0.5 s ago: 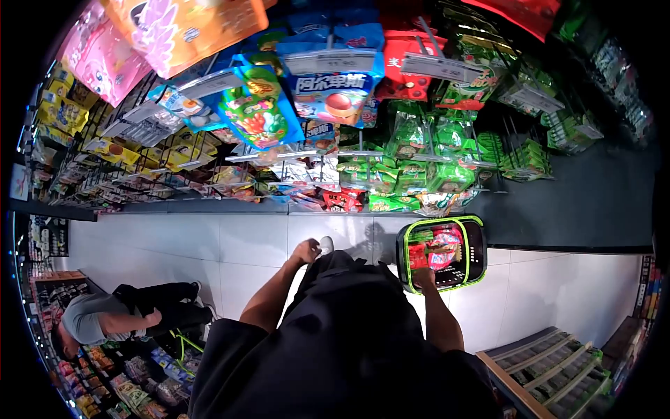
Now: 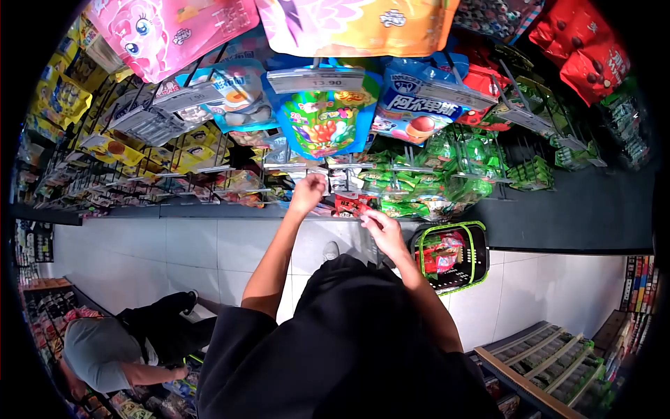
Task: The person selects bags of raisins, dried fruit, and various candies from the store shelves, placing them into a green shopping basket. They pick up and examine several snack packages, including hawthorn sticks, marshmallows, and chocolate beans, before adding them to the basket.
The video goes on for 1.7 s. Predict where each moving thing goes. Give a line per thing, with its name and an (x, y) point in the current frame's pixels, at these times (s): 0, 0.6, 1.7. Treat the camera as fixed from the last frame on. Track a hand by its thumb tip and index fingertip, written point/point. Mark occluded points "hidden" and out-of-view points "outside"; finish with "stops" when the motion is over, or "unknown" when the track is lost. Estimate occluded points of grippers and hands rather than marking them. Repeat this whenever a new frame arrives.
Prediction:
blue and green candy pouch: (325, 117) (325, 125) (407, 244)
left hand: (322, 184)/(324, 180) (311, 146)/(286, 122) (390, 249)/(389, 240)
right hand: (368, 219)/(366, 212) (346, 157)/(358, 140) (429, 260)/(444, 233)

